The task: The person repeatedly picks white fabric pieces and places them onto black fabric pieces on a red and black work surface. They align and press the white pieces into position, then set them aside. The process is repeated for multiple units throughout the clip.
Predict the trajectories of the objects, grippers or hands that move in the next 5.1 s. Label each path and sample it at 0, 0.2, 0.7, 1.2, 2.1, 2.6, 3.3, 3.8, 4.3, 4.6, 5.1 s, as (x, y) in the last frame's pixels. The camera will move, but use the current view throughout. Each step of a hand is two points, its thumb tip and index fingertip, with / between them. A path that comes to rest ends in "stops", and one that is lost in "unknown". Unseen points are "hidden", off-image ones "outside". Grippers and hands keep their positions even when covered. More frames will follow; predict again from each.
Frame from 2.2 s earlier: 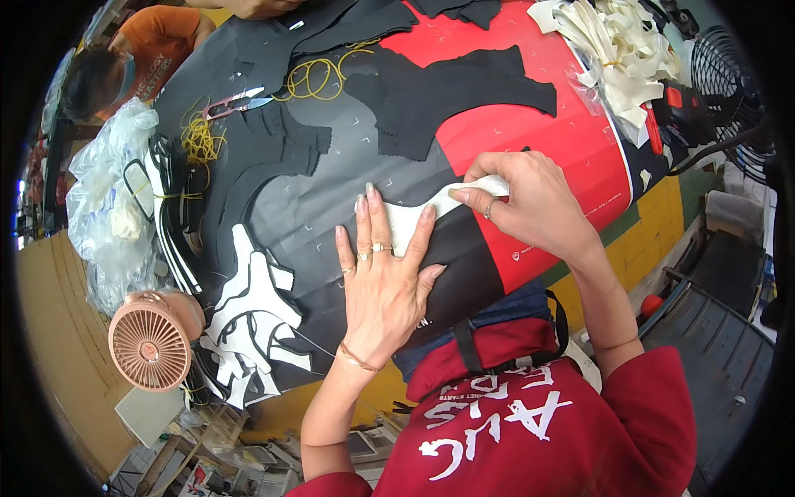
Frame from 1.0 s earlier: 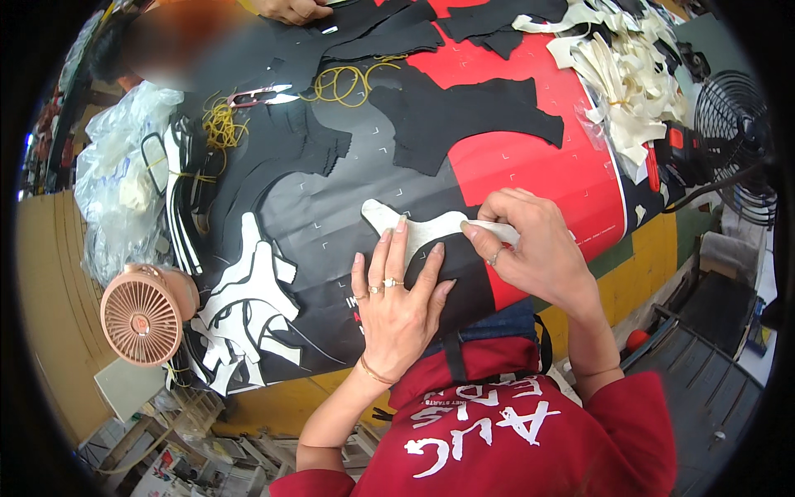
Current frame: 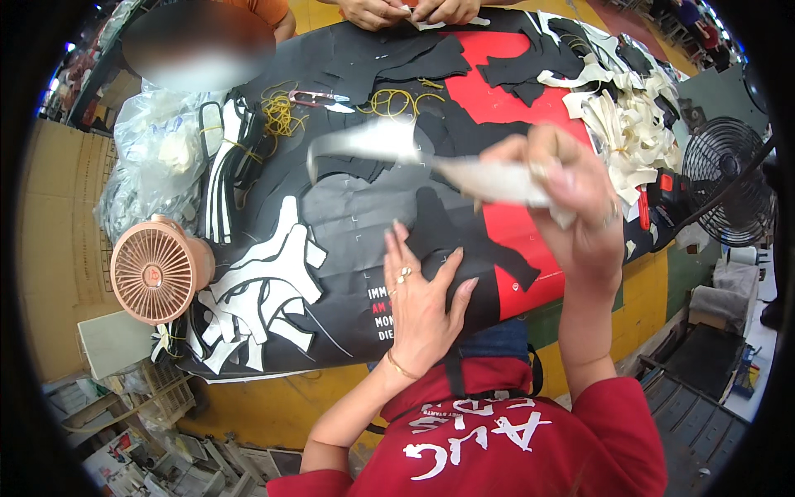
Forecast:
white Y-shaped fabric piece: (404, 147) (440, 267) (496, 316) (488, 291) (429, 248) (427, 249) (430, 241) (428, 236) (426, 228) (425, 246) (427, 266)
left hand: (470, 284)/(458, 247) (450, 316)/(415, 271) (475, 306)/(466, 267) (411, 294)/(407, 263) (411, 312)/(406, 280) (418, 315)/(403, 275) (426, 316)/(407, 269) (419, 286)/(412, 250) (416, 239)/(415, 202) (415, 260)/(396, 218) (463, 313)/(433, 253)
right hand: (546, 175)/(529, 186) (562, 277)/(555, 286) (539, 306)/(556, 257) (489, 289)/(489, 285) (438, 236)/(437, 236) (431, 237)/(434, 238) (439, 237)/(444, 208) (441, 235)/(448, 199) (437, 235)/(444, 198) (453, 248)/(464, 222) (471, 259)/(482, 252)

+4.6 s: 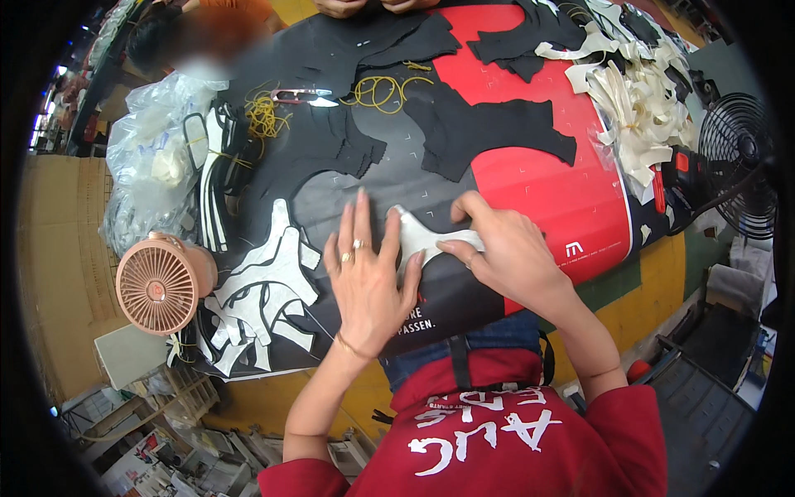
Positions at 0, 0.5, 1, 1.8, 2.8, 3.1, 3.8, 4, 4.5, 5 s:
white Y-shaped fabric piece: (422, 240) (427, 260) (427, 270) (439, 270) (461, 263) (462, 257) stops
left hand: (414, 254)/(391, 212) (467, 307)/(433, 246) (466, 314)/(435, 254) (495, 315)/(460, 255) (490, 262)/(483, 260) (496, 268)/(492, 261) (502, 258)/(492, 238) (509, 265)/(500, 242) (502, 255)/(496, 243) (501, 257)/(498, 253)
right hand: (452, 240)/(463, 212) (471, 251)/(484, 244) (482, 242)/(506, 223) (509, 242)/(530, 205) (493, 286)/(510, 273) (508, 277)/(516, 263) (511, 269)/(509, 251) (514, 269)/(516, 247) (518, 266)/(520, 246) (519, 260)/(525, 242)

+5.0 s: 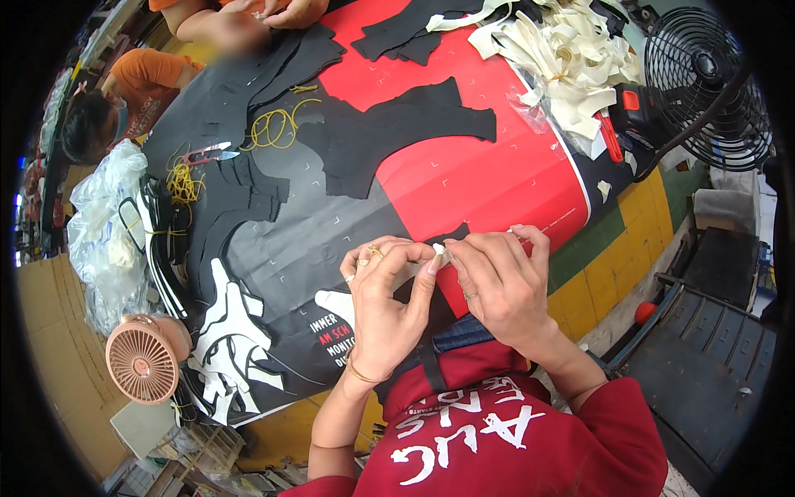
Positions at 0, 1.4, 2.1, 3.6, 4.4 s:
left hand: (434, 263)/(430, 260) (436, 272)/(436, 264) (438, 267)/(436, 261) (458, 317)/(421, 260) (469, 300)/(441, 241)
right hand: (456, 261)/(456, 242) (445, 268)/(453, 252) (515, 222)/(508, 203) (467, 227)/(476, 224) (460, 224)/(490, 195)

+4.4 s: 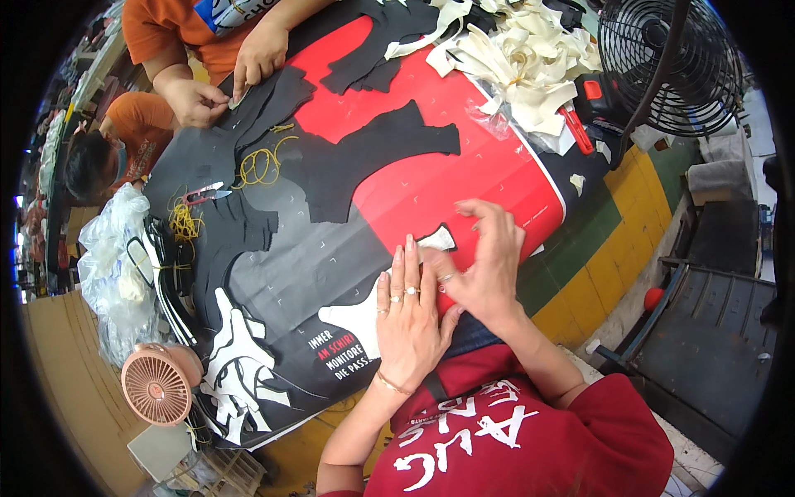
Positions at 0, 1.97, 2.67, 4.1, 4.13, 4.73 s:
white Y-shaped fabric piece: (379, 298) (256, 344) (242, 347) stops
black Y-shaped fabric piece: (381, 298) (259, 343) (244, 347) stops
black Y-shaped fabric piece: (353, 159) (357, 170) (391, 248) stops
white Y-shaped fabric piece: hidden hidden hidden (418, 323) (418, 325) (438, 310)
left hand: (458, 307)/(424, 255) (324, 331)/(287, 312) (394, 312)/(365, 280) (395, 324)/(384, 326) (396, 325)/(384, 329) (445, 325)/(434, 327)
right hand: (437, 236)/(463, 205) (378, 181)/(382, 154) (415, 124)/(429, 99) (443, 363)/(436, 357) (445, 365)/(439, 360) (426, 290)/(428, 278)

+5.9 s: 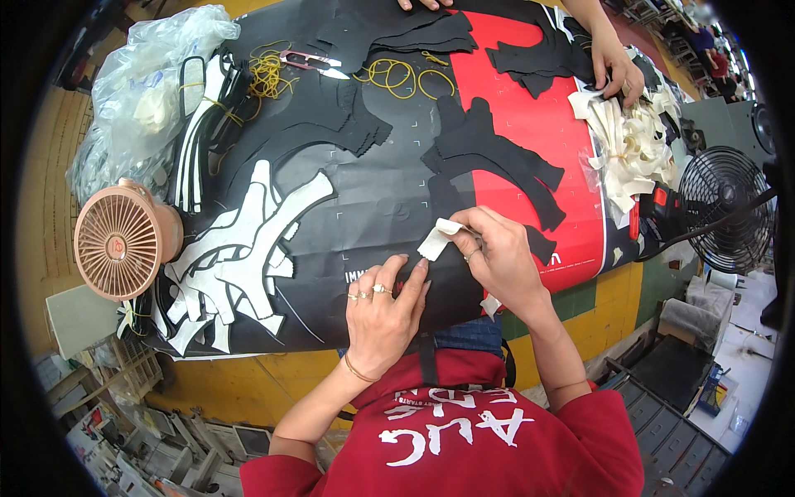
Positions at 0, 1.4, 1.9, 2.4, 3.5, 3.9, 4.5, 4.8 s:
left hand: (417, 287)/(422, 265) (418, 287)/(425, 258) (414, 287)/(423, 259) (415, 283)/(425, 258) (431, 244)/(414, 200) (422, 259)/(406, 212) (422, 263)/(410, 210) (455, 317)/(454, 244)
right hand: (449, 231)/(452, 221) (450, 240)/(452, 233) (449, 229)/(462, 224) (444, 225)/(462, 224) (498, 234)/(505, 243) (498, 248)/(505, 257) (492, 248)/(501, 253) (491, 247)/(502, 253)

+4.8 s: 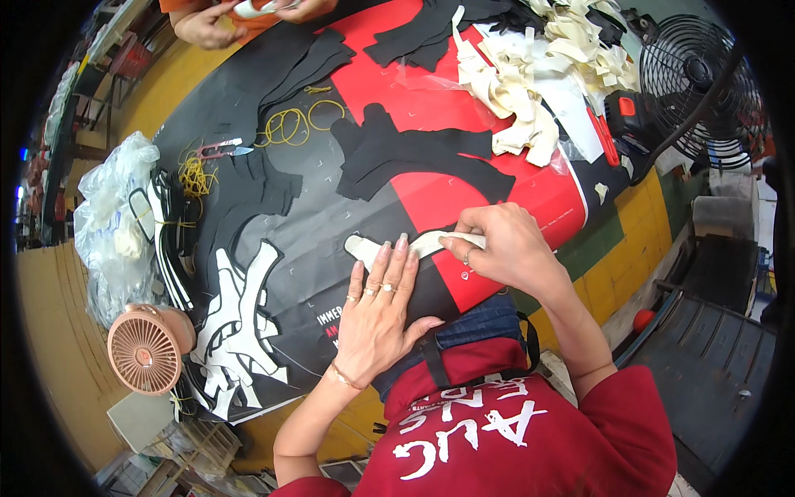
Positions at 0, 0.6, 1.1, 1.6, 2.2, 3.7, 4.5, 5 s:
white Y-shaped fabric piece: (395, 256) (396, 270) (403, 271) (402, 268) (407, 262) (401, 279) (402, 279) (389, 272)
left hand: (441, 320)/(412, 253) (417, 323)/(399, 278) (440, 318)/(422, 274) (447, 316)/(428, 265) (469, 308)/(443, 253) (463, 306)/(423, 257) (456, 328)/(424, 268) (443, 336)/(411, 277)
right hand: (449, 242)/(466, 242) (447, 246)/(464, 240) (436, 249)/(463, 240) (430, 263)/(444, 258) (449, 239)/(460, 236) (397, 273)/(395, 247) (406, 273)/(429, 253) (401, 267)/(417, 256)

